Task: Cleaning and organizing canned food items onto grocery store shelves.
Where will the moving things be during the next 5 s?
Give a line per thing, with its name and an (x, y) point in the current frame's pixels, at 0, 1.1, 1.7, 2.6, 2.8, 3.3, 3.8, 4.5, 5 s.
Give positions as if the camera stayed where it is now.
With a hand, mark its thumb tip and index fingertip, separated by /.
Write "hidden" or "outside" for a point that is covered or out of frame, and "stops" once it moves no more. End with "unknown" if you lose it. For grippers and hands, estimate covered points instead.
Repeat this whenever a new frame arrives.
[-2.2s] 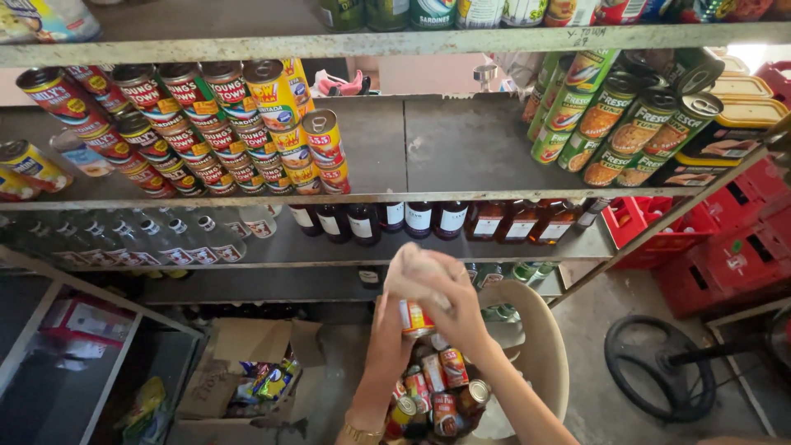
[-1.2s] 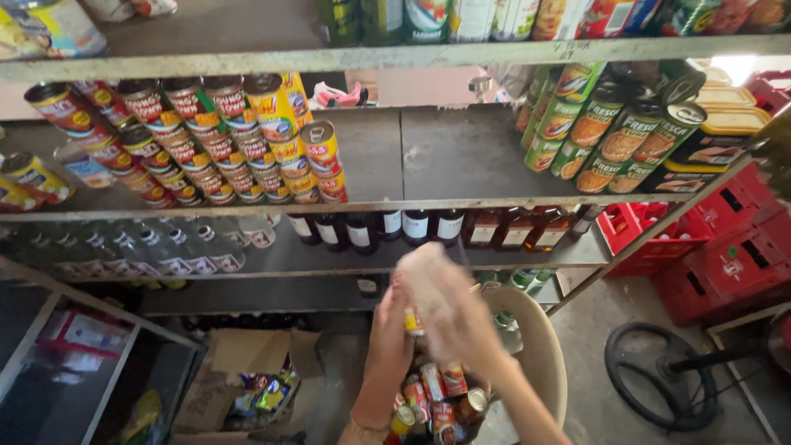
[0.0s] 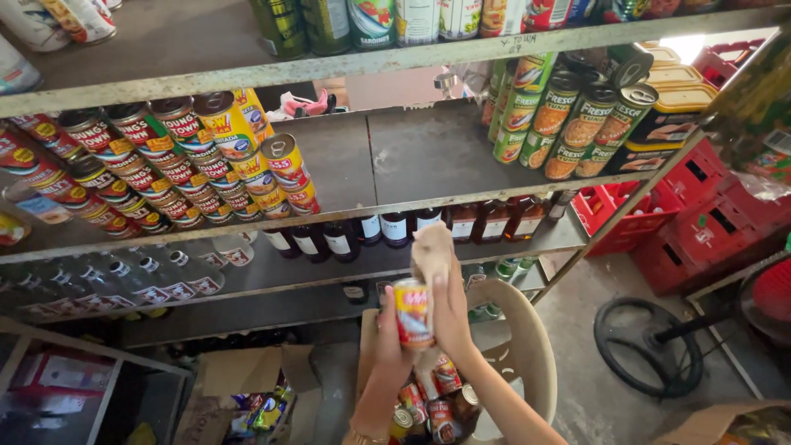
beige wiping cloth: (433, 257) (440, 325) (418, 314) hidden hidden hidden hidden (447, 342) (464, 355)
yellow-red 555 sardine can: (414, 314) (420, 359) (387, 261) (255, 95) (247, 97) (250, 95) (265, 124) stops
left hand: (389, 293)/(411, 295) (421, 343)/(418, 341) (397, 266)/(378, 246) (229, 140)/(250, 137) (214, 129)/(253, 136) (214, 129)/(246, 125) (267, 172)/(283, 178) (405, 347)/(409, 351) (424, 345)/(424, 323)
right hand: (436, 273)/(439, 242) (439, 344)/(449, 330) (396, 275)/(394, 263) (251, 118)/(260, 84) (247, 124)/(253, 88) (260, 124)/(267, 86) (296, 160)/(291, 125) (433, 350)/(439, 321) (461, 353)/(471, 328)

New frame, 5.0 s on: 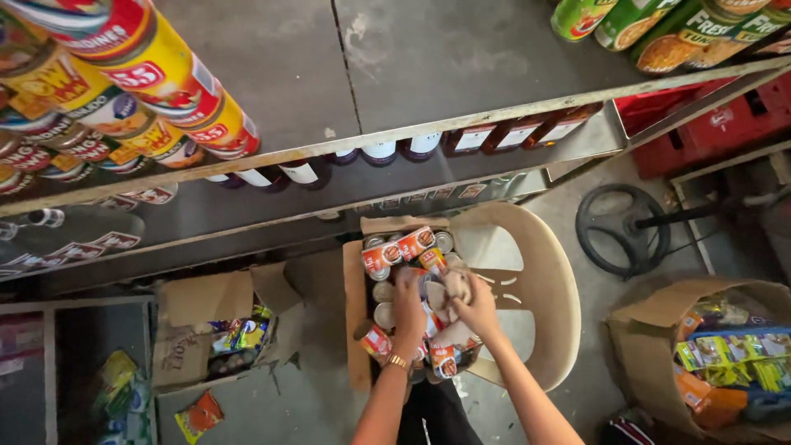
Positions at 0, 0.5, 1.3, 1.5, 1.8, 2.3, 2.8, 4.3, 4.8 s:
beige wiping cloth: (457, 300) (467, 298) (445, 302) (451, 292) (442, 282) (440, 276) (439, 271) (425, 378) (399, 409)
yellow-red 555 sardine can: (433, 261) (433, 261) (433, 261) (433, 261) (433, 261) (412, 255) (415, 256) (382, 423) outside
red-orange can with white label: (433, 292) (431, 276) (392, 290) (402, 275) (402, 272) (386, 283) (386, 283) hidden hidden
left hand: (412, 293)/(412, 268) (441, 292)/(423, 267) (407, 286)/(398, 295) (414, 278)/(398, 284) (410, 273)/(390, 272) (422, 254)/(420, 264) (425, 262)/(414, 263) (416, 408)/(382, 352) outside/(382, 391)
right hand: (454, 299)/(466, 270) (471, 298)/(480, 269) (443, 294)/(456, 271) (455, 279)/(472, 263) (441, 265)/(455, 250) (422, 270)/(443, 244) (421, 267)/(439, 242) (455, 392)/(421, 386) (429, 422)/(394, 423)

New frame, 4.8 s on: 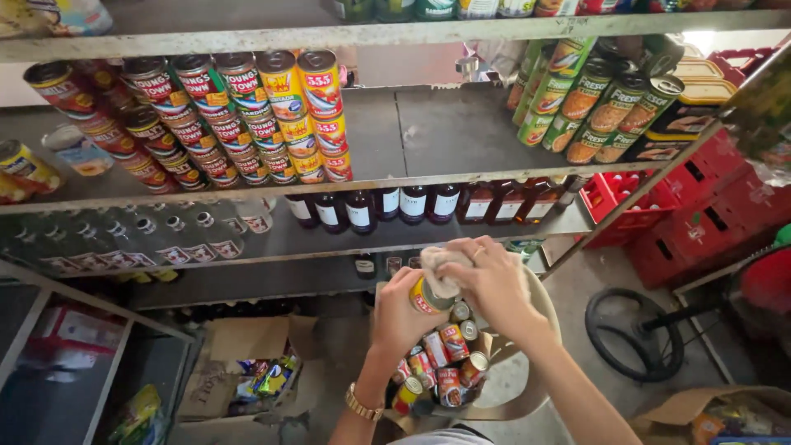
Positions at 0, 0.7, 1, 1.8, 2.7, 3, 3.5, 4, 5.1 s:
beige wiping cloth: (445, 269) (412, 275) (413, 265) (329, 278) (319, 235) (293, 265) (292, 248) (298, 239) (418, 266)
yellow-red 555 sardine can: (431, 294) (398, 290) (396, 286) (310, 292) (301, 296) (310, 300) (305, 292) (316, 287) (398, 279)
left hand: (447, 313)/(434, 276) (422, 304)/(403, 272) (420, 300)/(402, 273) (291, 291)/(311, 278) (276, 291)/(296, 278) (286, 279)/(293, 268) (271, 286)/(294, 277) (286, 280)/(305, 269) (373, 261)/(396, 262)
right hand: (460, 284)/(442, 272) (433, 295)/(413, 283) (428, 279)/(409, 261) (349, 296)/(331, 277) (321, 221)/(310, 206) (296, 260)/(284, 238) (294, 248)/(283, 236) (306, 240)/(294, 231) (422, 263)/(411, 266)

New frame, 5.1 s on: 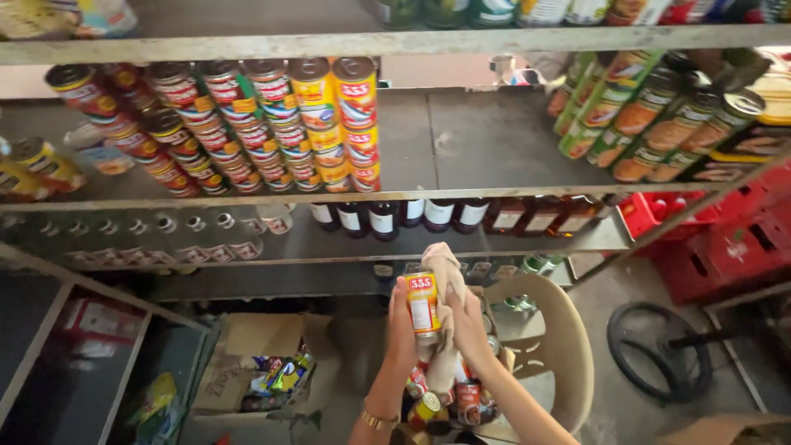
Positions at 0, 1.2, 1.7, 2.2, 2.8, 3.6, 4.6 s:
beige wiping cloth: (445, 290) (485, 347) (485, 320) (473, 323) (469, 323) (470, 337) (468, 322)
yellow-red 555 sardine can: (423, 303) (463, 350) (463, 347) (449, 345) (447, 342) (437, 329) (434, 299)
left hand: (397, 283)/(422, 284) (494, 368)/(479, 322) (483, 361)/(459, 324) (471, 347)/(445, 322) (465, 346)/(441, 319) (460, 335)/(434, 311) (413, 282)/(435, 286)
right hand: (450, 288)/(437, 289) (485, 374)/(478, 347) (481, 341)/(487, 325) (467, 341)/(473, 324) (460, 339)/(467, 326) (463, 353)/(460, 336) (471, 337)/(472, 324)

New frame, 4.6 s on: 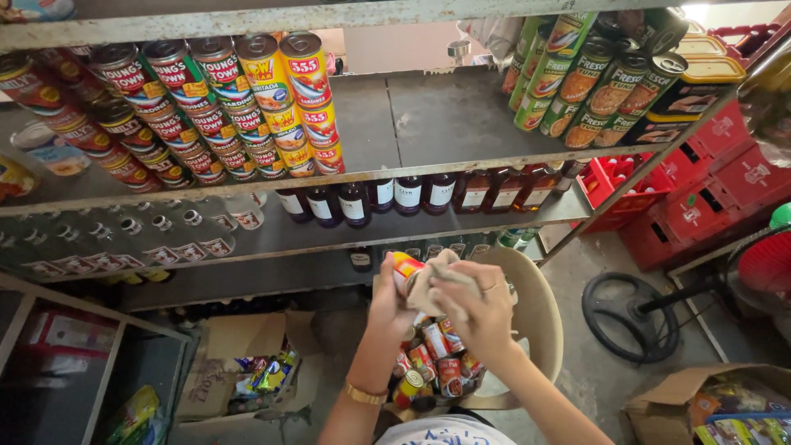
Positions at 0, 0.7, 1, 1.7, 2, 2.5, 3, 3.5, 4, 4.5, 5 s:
beige wiping cloth: (435, 282) (431, 284) (441, 282) (422, 272) (444, 278) (403, 259) (417, 301) (437, 318) (416, 229) (408, 197) (413, 210)
yellow-red 555 sardine can: (407, 272) (404, 275) (400, 276) (390, 271) (391, 272) (409, 302) (386, 270) (398, 254) (396, 171) (375, 140) (372, 144)
left hand: (386, 257)/(407, 259) (388, 262)/(408, 263) (376, 261)/(402, 262) (370, 264)/(396, 257) (358, 253)/(380, 251) (388, 266)/(393, 242) (352, 252)/(388, 252) (373, 234)/(391, 236) (381, 179)/(378, 167) (378, 159)/(362, 139) (372, 164)/(356, 144)
right hand: (438, 297)/(438, 283) (434, 305)/(423, 287) (447, 305)/(434, 289) (427, 299)/(409, 280) (448, 300)/(435, 287) (415, 281)/(398, 266) (423, 296)/(415, 294) (411, 281)/(401, 264) (395, 202)/(392, 174) (381, 163)/(386, 138) (390, 178)/(382, 144)

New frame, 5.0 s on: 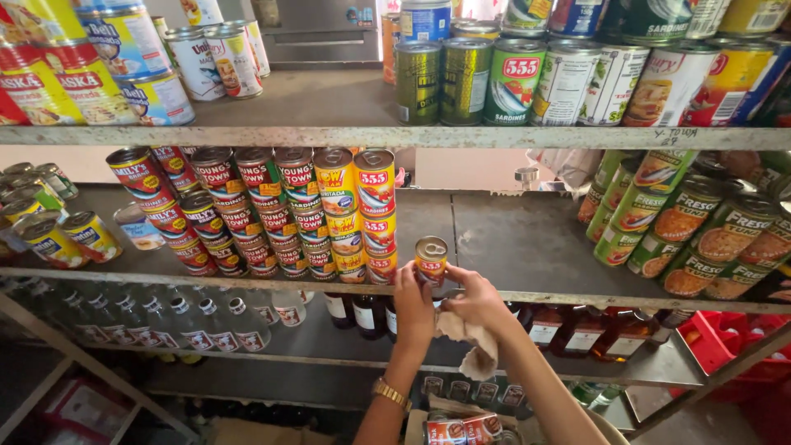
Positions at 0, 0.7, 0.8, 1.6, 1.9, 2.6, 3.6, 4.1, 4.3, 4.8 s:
beige wiping cloth: (470, 340) (469, 370) (499, 394) outside outside outside outside outside outside outside
yellow-red 555 sardine can: (431, 261) (420, 274) stops
yellow-red 555 sardine can: hidden outside outside outside outside (488, 436) outside outside stops
left hand: (428, 282)/(415, 259) (416, 333)/(413, 315) (428, 375)/(428, 362) outside outside outside/(480, 420) outside/(485, 441) outside outside outside/(483, 444)
right hand: (446, 299)/(441, 262) (457, 339)/(450, 296) (496, 373)/(481, 340) outside outside (556, 437)/(548, 432) (503, 442)/(514, 431) outside outside outside

